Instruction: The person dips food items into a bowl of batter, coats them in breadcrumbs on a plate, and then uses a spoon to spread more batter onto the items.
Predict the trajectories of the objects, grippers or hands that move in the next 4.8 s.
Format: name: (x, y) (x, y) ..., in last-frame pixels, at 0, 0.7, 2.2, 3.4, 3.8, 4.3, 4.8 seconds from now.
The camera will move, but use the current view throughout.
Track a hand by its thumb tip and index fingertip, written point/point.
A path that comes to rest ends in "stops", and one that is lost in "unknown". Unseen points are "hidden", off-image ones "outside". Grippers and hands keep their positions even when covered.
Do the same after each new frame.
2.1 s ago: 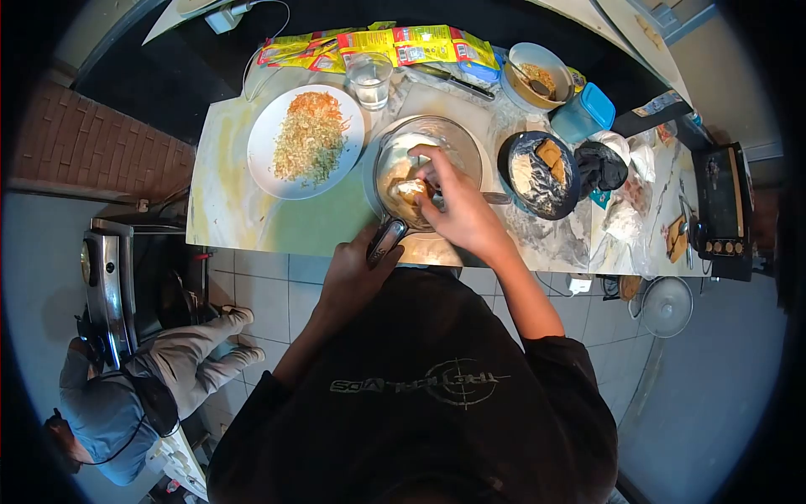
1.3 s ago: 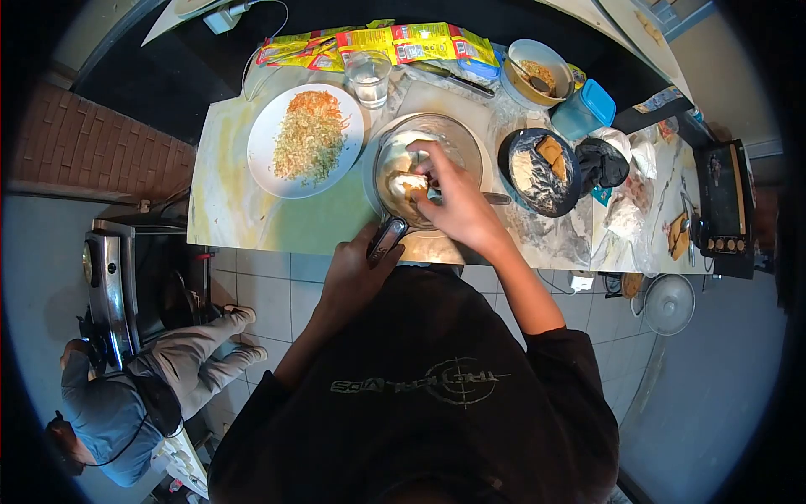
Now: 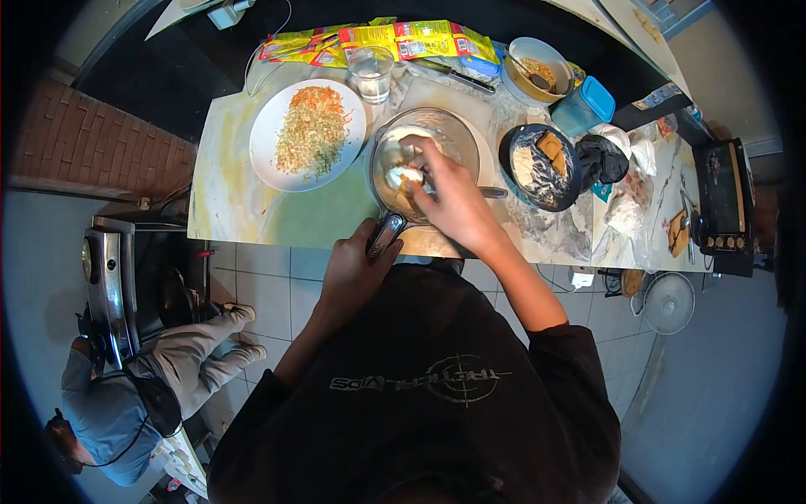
metal fork: (485, 192) hidden hidden hidden hidden (447, 186) (455, 176)
square piece of fried tofu: (412, 180) (414, 173) (408, 197) (408, 191) (403, 186) (400, 179) hidden
right hand: (412, 180)/(411, 137) (427, 167)/(440, 133) (433, 202)/(388, 166) (420, 194)/(404, 167) (425, 174)/(420, 146) (474, 177)/(485, 162) (479, 167)/(473, 168)

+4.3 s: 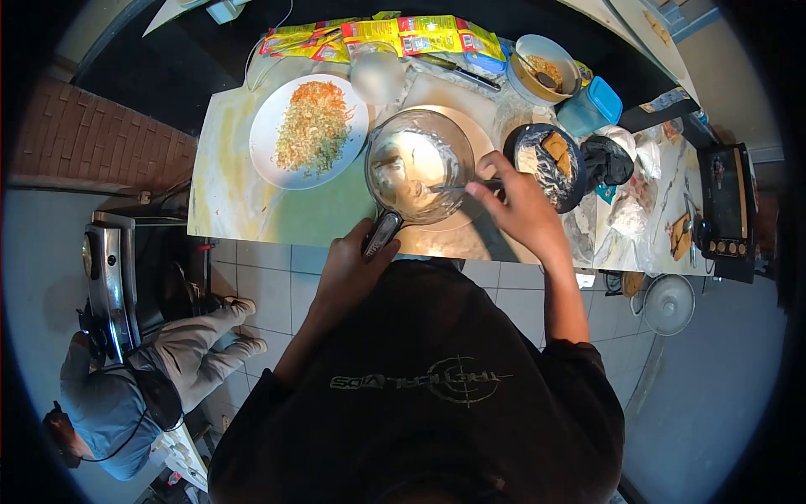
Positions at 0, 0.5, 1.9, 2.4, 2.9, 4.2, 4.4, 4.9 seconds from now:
steel saucepan of batter with black handle: (419, 168) (418, 164) (430, 173) (427, 175) (416, 182) (416, 180) (423, 178) (438, 174)
metal fork: (451, 188) (460, 179) (436, 173) (444, 176) (437, 170) (439, 196) (442, 200) (454, 191)
square piece of fried tofu: (403, 179) hidden (404, 180) (402, 181) (392, 186) (399, 195) (403, 195) (416, 188)
left hand: (397, 242)/(379, 235) (394, 237)/(377, 235) (398, 251)/(387, 242) (394, 253)/(381, 246) (388, 255)/(370, 252) (386, 253)/(367, 245) (391, 253)/(372, 241) (393, 251)/(380, 239)
right hand: (479, 180)/(490, 164) (484, 171)/(478, 170) (479, 187)/(463, 182) (476, 204)/(457, 195) (479, 175)/(465, 174) (485, 200)/(468, 199) (487, 209)/(471, 207) (516, 217)/(497, 208)

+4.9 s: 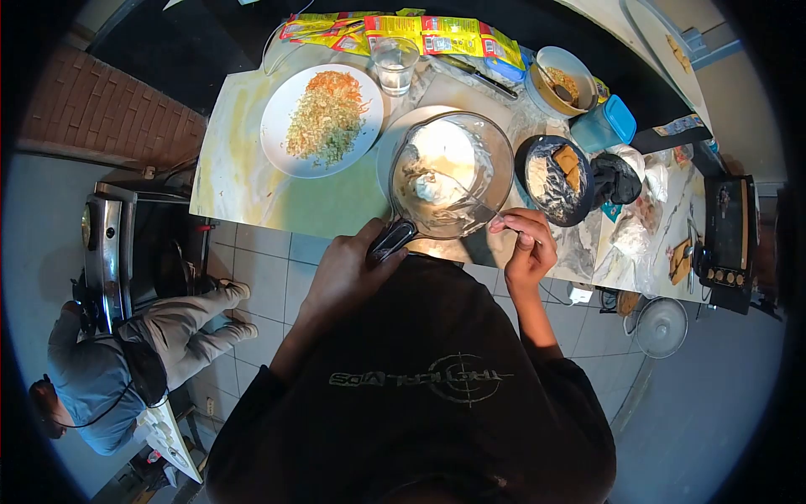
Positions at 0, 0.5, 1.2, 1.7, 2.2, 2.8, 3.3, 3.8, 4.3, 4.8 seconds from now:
steel saucepan of batter with black handle: (451, 175) (454, 183) (439, 185) (389, 176) (368, 161) (386, 142) (352, 129) (362, 128) (363, 132) (371, 146)
metal fork: (466, 194) (472, 199) (466, 200) (413, 192) (414, 164) (492, 132) (497, 158) (506, 155) (516, 149) (430, 136)
square piece of fried tofu: (428, 188) (433, 193) (424, 204) (382, 195) (388, 161) (452, 125) (465, 158) stops
left hand: (399, 249)/(386, 235) (400, 254)/(387, 239) (402, 255)/(384, 245) (348, 242)/(333, 235) (329, 227)/(318, 222) (360, 210)/(350, 215) (331, 200)/(323, 207) (339, 196)/(331, 200) (342, 198)/(334, 203) (350, 219)/(338, 215)
right hand: (525, 227)/(507, 216) (524, 221)/(506, 211) (507, 190)/(491, 194) (456, 179)/(442, 187) (480, 154)/(456, 157) (557, 135)/(536, 132) (535, 153)/(522, 154) (531, 159)/(521, 158) (547, 161)/(537, 158) (489, 146)/(473, 142)

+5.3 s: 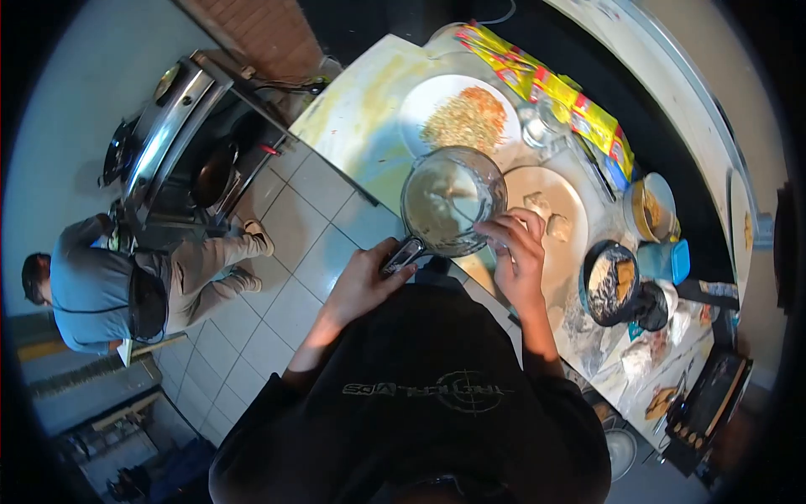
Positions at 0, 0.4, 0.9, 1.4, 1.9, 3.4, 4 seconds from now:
steel saucepan of batter with black handle: (453, 202) (404, 245) (418, 258) (466, 281) (475, 277) (546, 283) (560, 293)
metal fork: (462, 214) (401, 283) (450, 303) (530, 359) (526, 363) (569, 337) (611, 328)
left hand: (416, 265)/(402, 257) (373, 313)/(361, 306) (397, 333)/(382, 328) (447, 359)/(428, 362) (456, 355)/(440, 349) (514, 348)/(498, 353) (526, 356)/(505, 362)
right hand: (495, 242)/(483, 222) (435, 287)/(419, 275) (479, 312)/(467, 304) (541, 368)/(533, 367) (543, 380)/(542, 379) (579, 347)/(583, 345) (621, 342)/(621, 346)

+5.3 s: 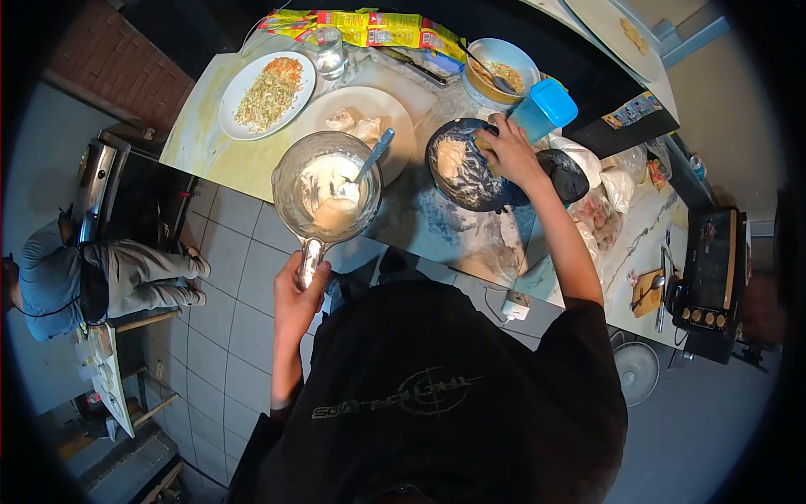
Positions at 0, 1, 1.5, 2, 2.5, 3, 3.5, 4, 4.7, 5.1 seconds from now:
steel saucepan of batter with black handle: (327, 186) (313, 187) (326, 180) (316, 184) (317, 185) (296, 191) (297, 185) (293, 182) (311, 160) (325, 144)
metal fork: (366, 168) (350, 165) (365, 161) (351, 161) (355, 162) (331, 163) (332, 157) (328, 154) (344, 129) (360, 113)
square piece of fried tofu: (492, 161) (492, 161) (493, 165) (495, 167) hidden hidden hidden (493, 163) (495, 141) (509, 149)
left hand: (327, 261)/(321, 267) (316, 260)/(310, 269) (323, 253)/(314, 261) (315, 255)/(311, 258) (316, 256)/(312, 259) (301, 259)/(297, 267) (299, 254)/(295, 262) (296, 252)/(291, 259) (311, 231)/(304, 236) (322, 214)/(317, 223)
right hand: (487, 150)/(478, 130) (503, 159)/(509, 142) (506, 165)/(487, 155) (499, 170)/(485, 163) (497, 169)/(486, 166) (505, 176)/(494, 170) (506, 172)/(498, 169) (489, 162)/(490, 165) (508, 142)/(491, 128) (515, 158)/(501, 137)

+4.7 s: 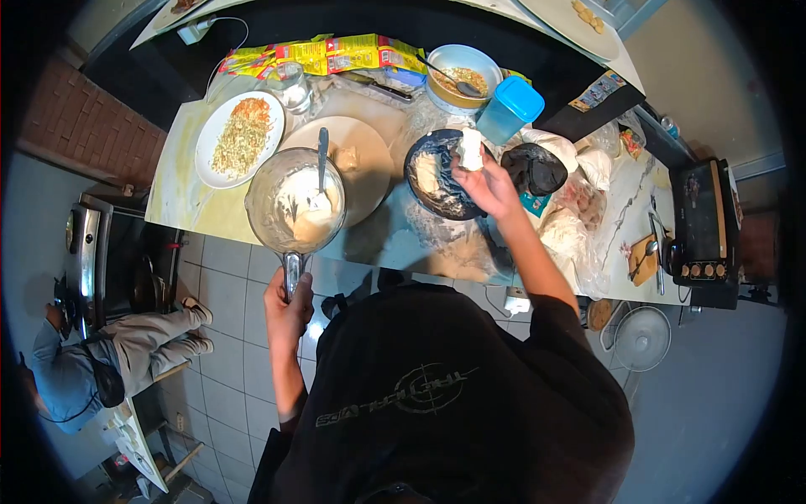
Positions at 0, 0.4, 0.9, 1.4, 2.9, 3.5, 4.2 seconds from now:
steel saucepan of batter with black handle: (296, 202) (309, 183) (237, 210) (183, 207) (163, 164) stops
metal fork: (322, 166) (337, 147) (246, 176) (186, 184) (160, 148) stops
square piece of fried tofu: (470, 150) (484, 155) (440, 172) (406, 171) (350, 177) (329, 189) (318, 178)
left hand: (309, 271)/(303, 277) (317, 254)/(313, 264) (263, 255)/(263, 267) (203, 236)/(204, 248) (256, 179)/(258, 167) (306, 189)/(314, 171) (298, 178)/(298, 158)
right hand: (482, 150)/(463, 138) (492, 163)/(474, 145) (454, 177)/(439, 164) (414, 176)/(398, 159) (356, 181)/(344, 167) (344, 186)/(319, 175) (343, 167)/(322, 169)

